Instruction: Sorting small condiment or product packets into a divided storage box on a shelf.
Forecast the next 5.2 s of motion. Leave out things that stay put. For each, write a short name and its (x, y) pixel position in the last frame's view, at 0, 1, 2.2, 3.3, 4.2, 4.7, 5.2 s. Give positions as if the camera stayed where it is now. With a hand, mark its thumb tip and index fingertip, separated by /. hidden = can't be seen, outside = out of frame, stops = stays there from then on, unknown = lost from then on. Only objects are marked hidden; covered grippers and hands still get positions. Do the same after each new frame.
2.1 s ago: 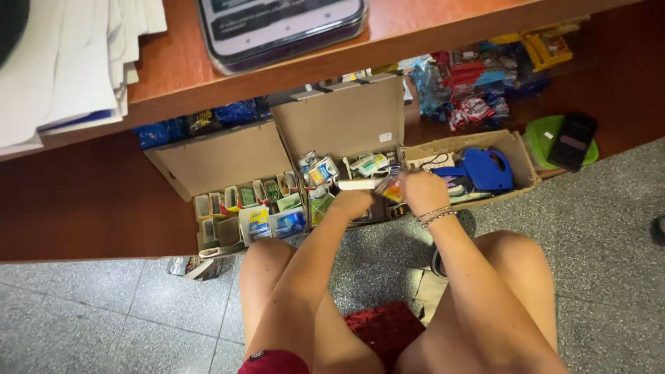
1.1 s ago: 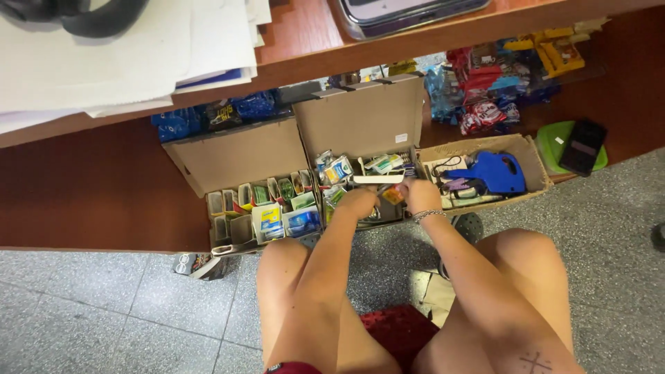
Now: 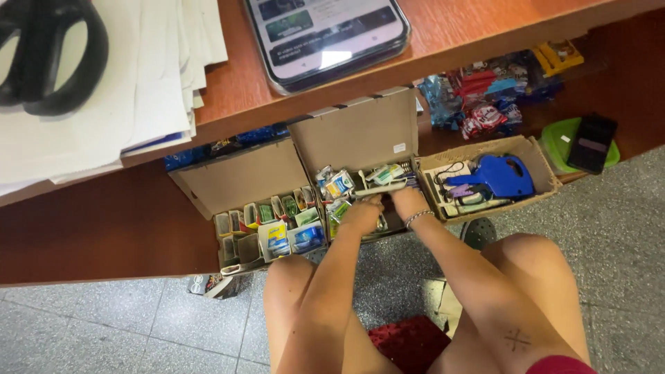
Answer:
blue and white Vicks box with flip lid: (381, 197) (399, 244) stops
stack of yellow-green packets: (339, 210) (346, 218) (334, 214) (401, 199) (382, 200) (382, 194) (395, 201)
left hand: (378, 216)/(382, 213) (344, 209)/(333, 209) (331, 221)/(322, 213) (400, 207)/(391, 170) (399, 200)/(387, 173) (406, 209)/(398, 178) (420, 213)/(416, 196)
right hand: (396, 199)/(398, 202) (426, 241)/(427, 240) (404, 229)/(403, 210) (418, 185)/(395, 190) (393, 218)/(389, 224) (399, 224)/(393, 217) (402, 223)/(394, 222)

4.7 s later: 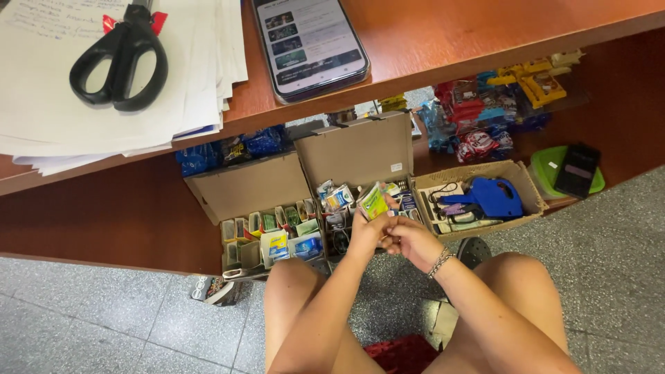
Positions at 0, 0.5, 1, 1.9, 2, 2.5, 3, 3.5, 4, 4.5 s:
stack of yellow-green packets: (373, 204) (383, 210) (385, 216) (403, 211) (404, 211) (402, 211) (400, 210) (397, 207) (418, 202) (419, 213)
left hand: (392, 216)/(386, 189) (404, 221)/(401, 205) (397, 223)/(394, 200) (388, 208)/(392, 198) (389, 209)/(393, 201) (402, 234)/(392, 203) (402, 227)/(384, 186) (394, 216)/(385, 196) (360, 238)/(357, 234) (348, 218)/(348, 213)
right hand: (388, 233)/(383, 226) (389, 231)/(383, 230) (401, 226)/(379, 199) (419, 203)/(413, 204) (421, 204)/(414, 206) (413, 208)/(413, 208) (416, 208)/(415, 208) (411, 211)/(413, 207) (433, 202)/(432, 197) (434, 213)/(430, 209)

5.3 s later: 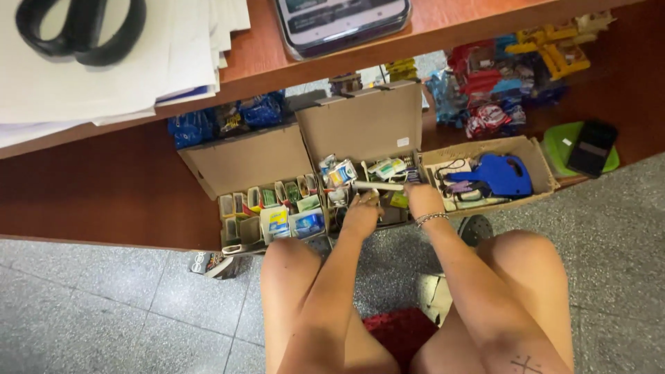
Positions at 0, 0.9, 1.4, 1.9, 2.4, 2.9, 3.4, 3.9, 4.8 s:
left hand: (376, 214)/(382, 217) (376, 217)/(382, 215) (374, 220)/(383, 213) (376, 221)/(383, 211) (376, 219)/(381, 218) (376, 216)/(380, 213) (380, 212)/(382, 213) (380, 213)/(383, 213) (331, 183)/(326, 181)
right hand: (411, 193)/(405, 192) (398, 192)/(400, 188) (406, 198)/(405, 192) (408, 201)/(402, 197) (396, 204)/(404, 210) (393, 195)/(397, 208) (395, 204)/(400, 207) (387, 210)/(391, 210) (399, 238)/(395, 227)

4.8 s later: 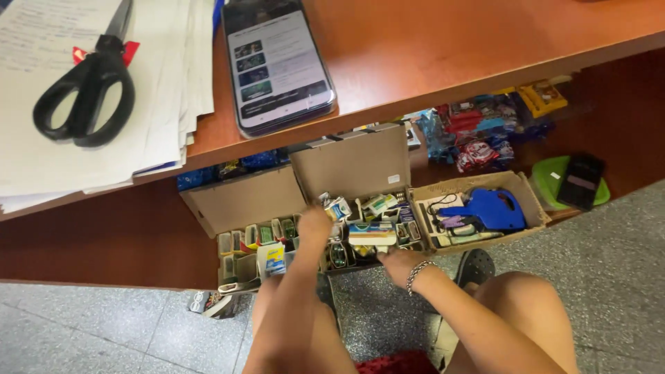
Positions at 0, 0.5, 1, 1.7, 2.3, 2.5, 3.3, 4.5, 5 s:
blue and white Vicks box with flip lid: (372, 238) (375, 233) (367, 235) (352, 237) stops
stack of white, blue and orange packets: (337, 209) (341, 209) (371, 238) (408, 230) (394, 244) (389, 241) (402, 221) (392, 222) (386, 227)
left hand: (324, 219)/(319, 218) (327, 206)/(330, 207) (369, 235)/(368, 231) (414, 258)/(406, 224) (410, 273)/(399, 204) (401, 267)/(394, 203) (401, 270)/(393, 207) (393, 230)/(390, 221) (387, 241)/(384, 220)
right hand: (387, 274)/(384, 263) (389, 270)/(385, 257) (378, 236)/(384, 214) (377, 235)/(407, 210) (387, 236)/(377, 234) (381, 247)/(373, 239) (387, 237)/(400, 215) (393, 240)/(393, 225) (380, 259)/(393, 242)

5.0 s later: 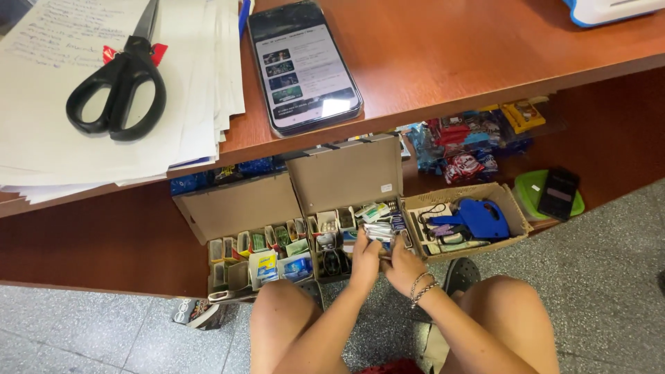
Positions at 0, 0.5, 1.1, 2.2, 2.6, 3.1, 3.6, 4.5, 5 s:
blue and white Vicks box with flip lid: (350, 242) (350, 242) (350, 242) (350, 242) (350, 242) (350, 242) (350, 242) (368, 244) (363, 243)
stack of white, blue and orange packets: (379, 235) (382, 234) (385, 231) (377, 230) (376, 232) (386, 236) (393, 247) (389, 257) (382, 257)
left hand: (382, 248)/(378, 227) (393, 245)/(376, 229) (394, 236)/(384, 227) (389, 239)/(378, 228) (389, 242)/(377, 225) (401, 251)/(387, 234) (405, 263)/(398, 241) (367, 256)/(371, 256) (361, 255)/(366, 257)
right hand: (375, 265)/(388, 249) (378, 257)/(392, 222) (388, 248)/(388, 236) (384, 260)/(379, 210) (382, 263)/(380, 221) (394, 255)/(389, 227) (399, 246)/(400, 241) (400, 249)/(398, 245) (390, 246)/(388, 241)

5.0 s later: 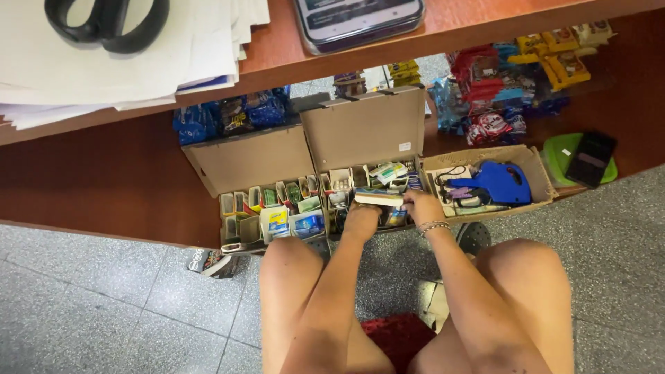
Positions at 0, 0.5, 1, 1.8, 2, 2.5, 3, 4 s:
left hand: (374, 215)/(379, 217) (376, 215)/(378, 219) (375, 217)/(375, 221) (388, 221)/(383, 206) (390, 220)/(382, 203) (387, 222)/(380, 204) (364, 201)/(367, 199) (361, 207)/(363, 206)
right hand: (405, 207)/(403, 201) (407, 208)/(403, 203) (405, 206)/(405, 204) (398, 208)/(400, 205) (400, 205)/(401, 201) (399, 216)/(399, 208) (394, 215)/(392, 213) (396, 210)/(394, 204)

